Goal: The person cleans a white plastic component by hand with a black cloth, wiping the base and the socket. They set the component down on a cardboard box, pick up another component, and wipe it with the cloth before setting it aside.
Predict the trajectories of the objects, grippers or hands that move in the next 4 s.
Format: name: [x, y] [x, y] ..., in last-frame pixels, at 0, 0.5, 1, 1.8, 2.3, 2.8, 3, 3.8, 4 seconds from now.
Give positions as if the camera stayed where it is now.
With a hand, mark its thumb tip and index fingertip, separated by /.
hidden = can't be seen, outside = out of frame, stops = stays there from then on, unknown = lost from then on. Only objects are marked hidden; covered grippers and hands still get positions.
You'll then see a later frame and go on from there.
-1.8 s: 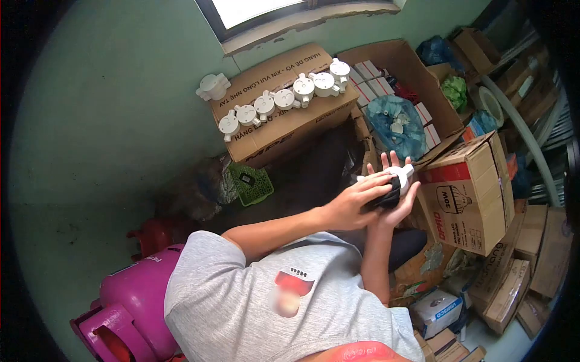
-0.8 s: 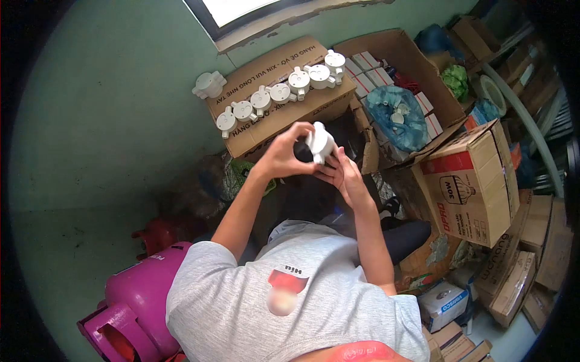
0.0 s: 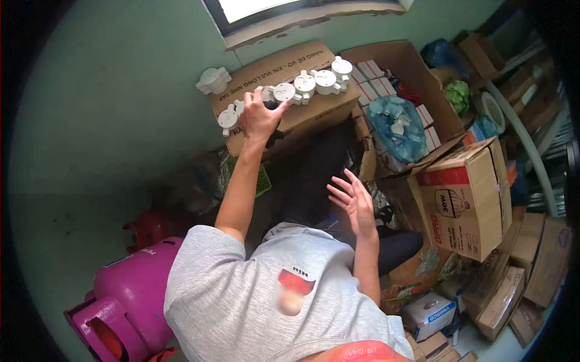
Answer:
black cloth: [271, 110] [210, 101] [342, 188] [398, 220] [412, 222] [416, 218] [428, 224] [417, 214] [406, 198]
white round plastic junction box: [210, 78] [209, 77] [369, 178] [429, 221] [445, 233] [436, 229] [433, 228] [420, 222] [416, 219]
left hand: [285, 101]/[259, 88] [218, 81]/[202, 69] [361, 193]/[361, 167] [384, 220]/[408, 219] [399, 224]/[422, 222] [398, 220]/[420, 223] [410, 224]/[438, 216] [409, 225]/[426, 213] [410, 216]/[411, 191]
right hand: [357, 182]/[345, 171] [354, 181]/[344, 170] [385, 175]/[374, 155] [435, 213]/[422, 192] [454, 231]/[446, 206] [440, 229]/[434, 207] [430, 216]/[425, 201] [428, 214]/[418, 204] [420, 202]/[411, 199]

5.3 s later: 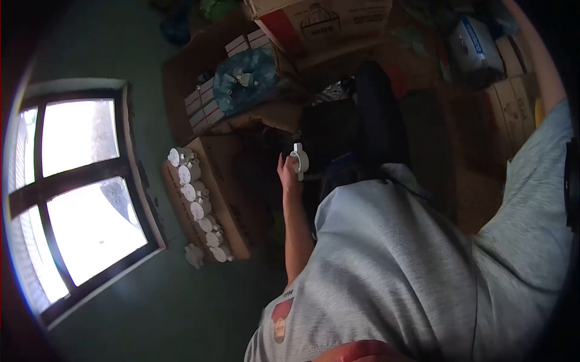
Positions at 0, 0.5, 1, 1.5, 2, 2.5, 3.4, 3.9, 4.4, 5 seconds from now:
black cloth: hidden hidden hidden [272, 119] [289, 135] [267, 116] [264, 128] [247, 135] [251, 211] [234, 247]
white round plastic junction box: hidden hidden [295, 156] [292, 117] [304, 96] [294, 109] [288, 92] [265, 129] [245, 183] [203, 234]

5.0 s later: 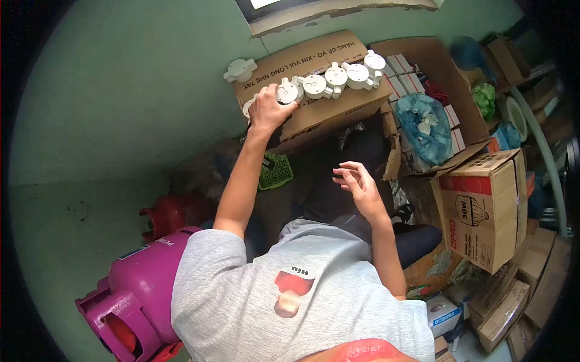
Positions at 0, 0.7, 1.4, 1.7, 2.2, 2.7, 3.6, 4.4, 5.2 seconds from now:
black cloth: [275, 134] [312, 143] [332, 174] [330, 173] [338, 182] [339, 183] [350, 175] [419, 222] [408, 194]
white round plastic junction box: [238, 69] [238, 69] [238, 69] [238, 69] [238, 69] [238, 69] [238, 69] [241, 68] [373, 159]
left hand: [296, 102]/[278, 86] [324, 141]/[316, 130] [347, 179]/[342, 169] [344, 177]/[341, 169] [352, 186]/[350, 179] [353, 187]/[350, 181] [364, 176]/[361, 171] [254, 66]/[242, 53] [376, 142]/[382, 146]
right hand: [346, 171]/[341, 166] [407, 352]/[385, 356] [463, 343]/[451, 349] [455, 358]/[444, 361] outside outside [465, 293]/[473, 286] [425, 235]/[426, 225] [401, 212]/[407, 196]

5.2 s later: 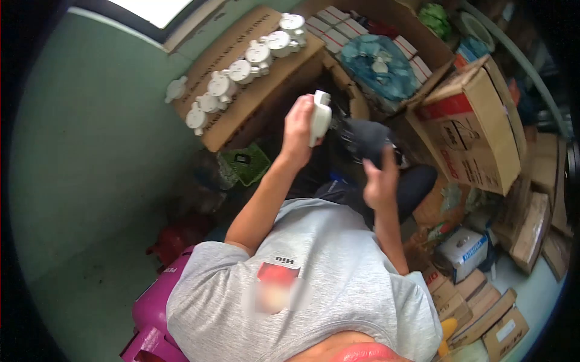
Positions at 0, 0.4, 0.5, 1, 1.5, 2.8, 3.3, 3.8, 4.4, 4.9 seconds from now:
black cloth: [367, 140] [411, 126] [431, 127] [385, 145] [391, 219] [337, 144] [362, 114] [367, 142] [336, 129] [349, 138]
white round plastic junction box: [319, 118] [395, 110] [416, 167] [396, 110] [394, 199] [376, 139] [379, 141] [379, 130] [396, 127] [375, 142]
left hand: [308, 100]/[318, 102] [388, 110]/[389, 114] [411, 137]/[408, 135] [377, 83]/[383, 82] [387, 171]/[399, 170] [323, 149]/[335, 142] [360, 142]/[368, 122] [366, 153]/[374, 142] [328, 135]/[334, 133] [336, 142]/[339, 144]
right hand: [367, 163]/[367, 143] [379, 161]/[384, 133] [420, 155]/[408, 131] [389, 155]/[377, 159] [394, 209]/[402, 187] [400, 135]/[382, 118] [401, 134]/[385, 119] [390, 132]/[374, 122] [418, 126]/[402, 111] [392, 137]/[379, 126]

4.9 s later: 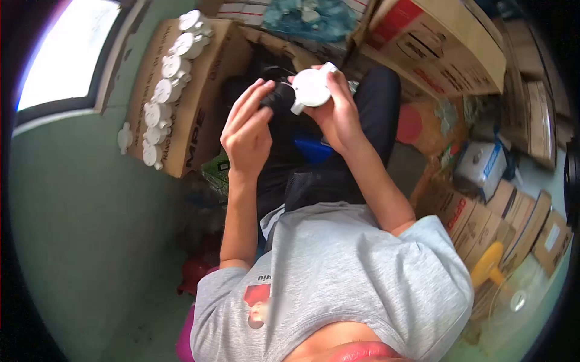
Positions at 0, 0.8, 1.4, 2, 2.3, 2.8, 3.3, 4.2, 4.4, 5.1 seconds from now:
black cloth: [279, 99] [290, 79] [280, 131] [160, 154] [168, 147] [291, 124] [330, 86] [309, 88] [340, 88] [316, 78]
white round plastic junction box: [312, 88] [330, 90] [292, 104] [146, 145] [151, 136] stops
white round plastic junction box: [125, 138] [125, 138] [125, 138] [125, 138] [125, 138] [125, 138] [116, 140] [294, 103] [328, 111] [297, 78]
left hand: [267, 110]/[271, 111] [294, 93]/[296, 75] [299, 135]/[264, 90] [155, 142]/[139, 152] [167, 133]/[148, 143] [140, 129]/[133, 125] [121, 139]/[109, 144] [301, 104]/[305, 87] [330, 114]/[330, 98] [304, 84]/[291, 61]
right hand: [332, 72]/[312, 68] [355, 73]/[328, 65] [303, 86]/[287, 81] [269, 120]/[262, 111] [287, 106]/[279, 100] [291, 111]/[282, 111] [354, 92]/[349, 79] [322, 105]/[312, 86] [355, 90]/[336, 81] [322, 90]/[307, 75]

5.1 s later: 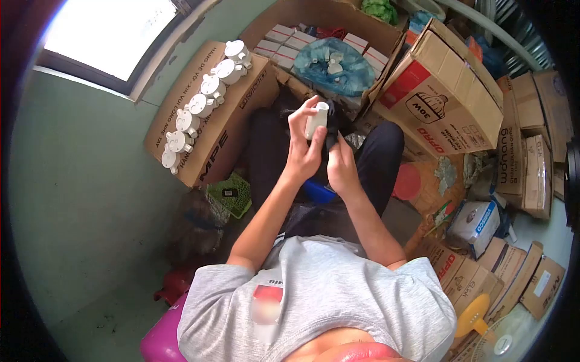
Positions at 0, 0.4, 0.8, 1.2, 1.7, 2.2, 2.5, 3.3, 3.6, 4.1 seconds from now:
black cloth: [331, 125] [329, 131] [320, 131] [310, 135] [320, 128] [312, 122] [327, 127] [320, 134] [295, 166] [292, 158]
white round plastic junction box: [316, 122] [298, 124] [303, 125] [296, 131] [308, 124] [316, 125] [312, 111] [273, 121] [306, 145] [324, 146]
left hand: [321, 127]/[315, 107] [295, 125]/[302, 109] [299, 122]/[310, 108] [291, 129]/[299, 118] [306, 128]/[305, 108] [316, 132]/[320, 106] [303, 109]/[311, 96] [257, 117]/[263, 109] [292, 131]/[309, 118] [289, 154]/[292, 144]
right hand: [334, 135]/[324, 121] [321, 155]/[323, 124] [327, 150]/[326, 121] [316, 167]/[317, 132] [322, 161]/[326, 131] [323, 156]/[318, 126] [322, 149]/[327, 122] [330, 138]/[324, 125] [322, 136]/[307, 132] [331, 147]/[325, 138]

